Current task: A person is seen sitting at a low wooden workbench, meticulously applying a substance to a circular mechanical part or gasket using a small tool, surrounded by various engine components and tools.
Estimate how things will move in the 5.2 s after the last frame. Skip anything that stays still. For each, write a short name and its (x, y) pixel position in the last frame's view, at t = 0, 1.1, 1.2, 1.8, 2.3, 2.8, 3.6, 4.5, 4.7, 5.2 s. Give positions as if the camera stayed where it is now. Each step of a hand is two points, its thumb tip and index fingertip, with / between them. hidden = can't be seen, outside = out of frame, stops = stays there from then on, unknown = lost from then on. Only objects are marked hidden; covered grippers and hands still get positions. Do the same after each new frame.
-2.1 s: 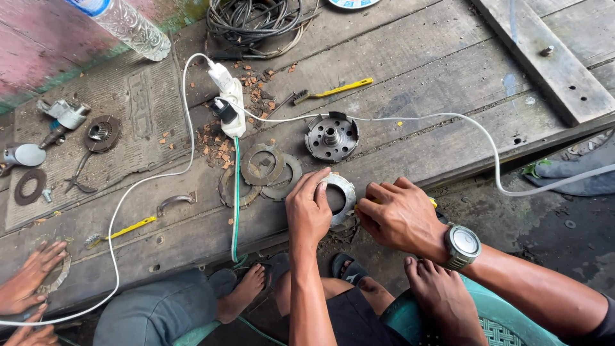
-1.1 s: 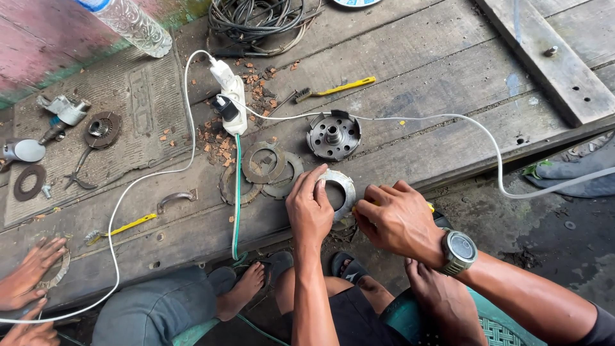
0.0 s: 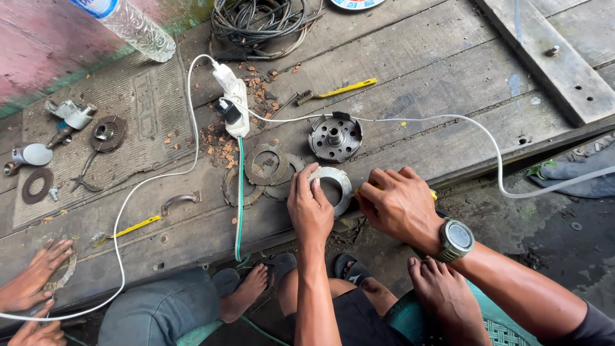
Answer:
yellow utility knife: (393, 193) (389, 203) (394, 195) (390, 206) (392, 202) (393, 197) (393, 194) (387, 209) (389, 204) (387, 205)
right hand: (360, 200)/(369, 199) (357, 212)/(366, 210) (361, 202)/(369, 200) (355, 216)/(362, 212) (359, 211)/(368, 211) (358, 206)/(368, 204) (361, 202)/(368, 198) (354, 215)/(363, 215) (357, 208)/(367, 207) (354, 210)/(363, 209)

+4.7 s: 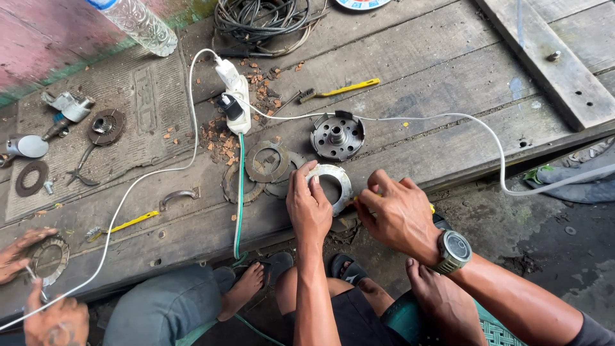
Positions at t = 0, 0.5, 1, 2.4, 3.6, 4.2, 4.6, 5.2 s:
silver clutch plate ring: (329, 189) (328, 188) (328, 189) (310, 187) (306, 196) (290, 224) (303, 312) outside
yellow utility knife: (391, 204) (388, 204) (387, 207) (418, 225) (454, 238) (457, 274) outside outside
left hand: (313, 177)/(316, 162) (311, 177)/(314, 162) (311, 177)/(315, 162) (296, 199)/(301, 171) (311, 213)/(287, 181) (302, 241)/(282, 228) (250, 339)/(297, 336) outside
right hand: (358, 207)/(368, 207) (356, 209)/(365, 208) (355, 211)/(364, 210) (404, 229)/(409, 222) (438, 247)/(440, 232) (440, 281)/(442, 264) outside outside

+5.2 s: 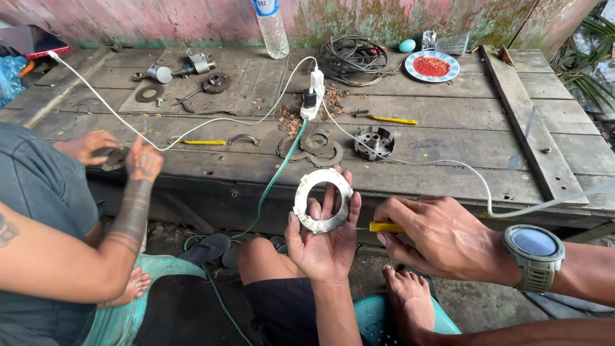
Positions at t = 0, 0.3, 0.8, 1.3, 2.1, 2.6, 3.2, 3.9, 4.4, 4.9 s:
silver clutch plate ring: (324, 201) (332, 205) (336, 220) (334, 227) stops
yellow utility knife: (396, 228) (394, 221) (400, 210) (402, 222) (399, 228) (397, 236) (398, 240) (394, 245) (399, 229) (397, 240)
left hand: (294, 213)/(319, 223) (298, 214)/(323, 178) (286, 218)/(325, 170) (288, 225)/(327, 184) (287, 223)/(327, 187) (283, 224)/(326, 188) (286, 225)/(329, 186) (291, 221)/(335, 183) (287, 223)/(330, 184) (286, 223)/(330, 183)
right hand: (381, 237)/(382, 224) (382, 232)/(380, 219) (388, 220)/(390, 204) (382, 229)/(398, 229) (378, 235)/(393, 235) (378, 245)/(395, 244) (379, 255)/(393, 248) (375, 262)/(390, 252) (380, 239)/(397, 239) (378, 247)/(392, 244)

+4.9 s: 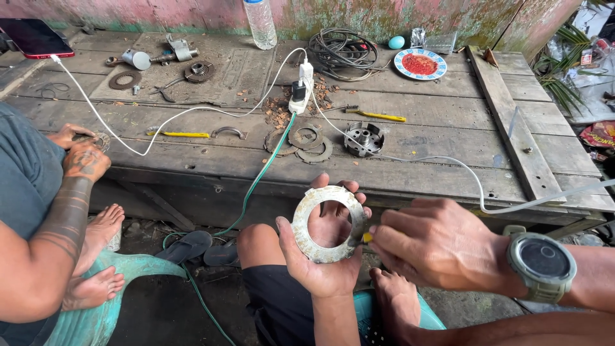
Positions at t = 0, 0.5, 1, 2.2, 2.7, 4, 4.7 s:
silver clutch plate ring: (330, 224) (334, 223) (340, 223) (361, 224) stops
yellow utility knife: (394, 238) (393, 245) (388, 249) (380, 255) (383, 232) (381, 239) (378, 249)
left hand: (277, 221)/(324, 179) (282, 218)/(333, 178) (296, 220)/(343, 172) (316, 203)/(380, 171) (335, 204)/(386, 176) stops
right hand: (374, 246)/(388, 242) (373, 269)/(382, 251) (368, 264)/(373, 250) (376, 274)/(368, 262) (378, 255)/(375, 240) (371, 255)/(374, 248) (374, 271)/(365, 252)

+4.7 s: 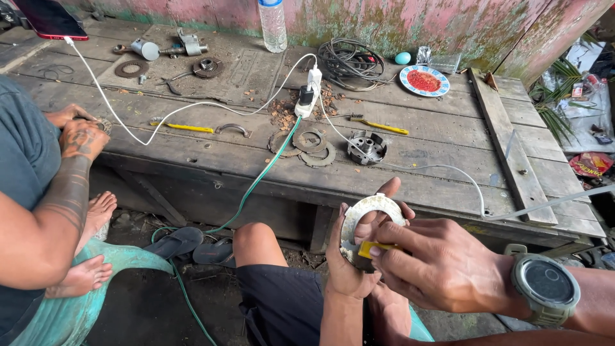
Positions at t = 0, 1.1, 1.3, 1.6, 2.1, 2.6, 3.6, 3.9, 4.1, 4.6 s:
yellow utility knife: (386, 253) (386, 237) (386, 248) (388, 242) (387, 235) (388, 238) (387, 238) (386, 243) (391, 228) (387, 232)
left hand: (342, 206)/(398, 183) (340, 209)/(385, 180) (338, 210)/(388, 177) (341, 210)/(385, 179) (337, 213)/(374, 177) (330, 211)/(373, 172) (334, 226)/(360, 174) (334, 233)/(352, 172) (335, 234)/(353, 176) (329, 237)/(352, 177)
right hand: (381, 274)/(373, 255) (380, 249)/(384, 247) (378, 259)/(379, 254) (380, 251)/(383, 250) (383, 240)/(388, 242) (380, 245)/(385, 241) (382, 247)/(382, 240) (380, 253)/(384, 248) (386, 234)/(391, 233) (382, 239)/(389, 238)

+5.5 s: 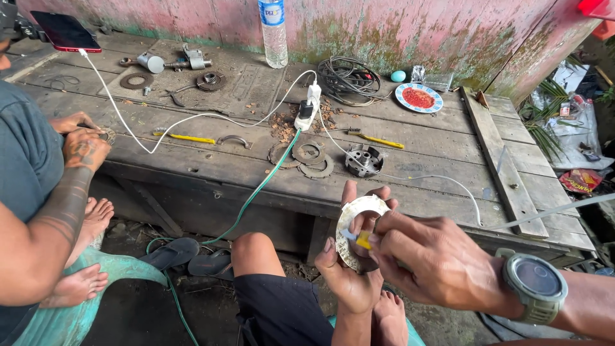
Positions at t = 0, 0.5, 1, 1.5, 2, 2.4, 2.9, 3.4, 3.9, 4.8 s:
silver clutch plate ring: (363, 234) (365, 235) (363, 235) (354, 227) (349, 230) (349, 234) (355, 243) (369, 243) (353, 245) (380, 250)
yellow utility knife: (382, 247) (381, 251) (386, 235) (374, 246) (369, 233) (367, 240) (372, 256) (369, 253) (352, 257) (386, 251)
left hand: (329, 244)/(354, 186) (329, 239)/(354, 184) (327, 241)/(353, 186) (318, 238)/(334, 183) (319, 239)/(329, 185) (318, 245)/(326, 191) (325, 253)/(335, 200) (335, 261)/(341, 197) (323, 265)/(328, 202) (354, 262)/(364, 201)
right hand: (378, 254)/(383, 251) (377, 261)/(379, 255) (383, 239)/(388, 240) (363, 250)/(370, 250) (362, 241)/(368, 237) (363, 248)/(365, 243) (365, 264)/(365, 248) (364, 266)/(369, 255) (346, 265)/(352, 256) (379, 266)/(371, 237)

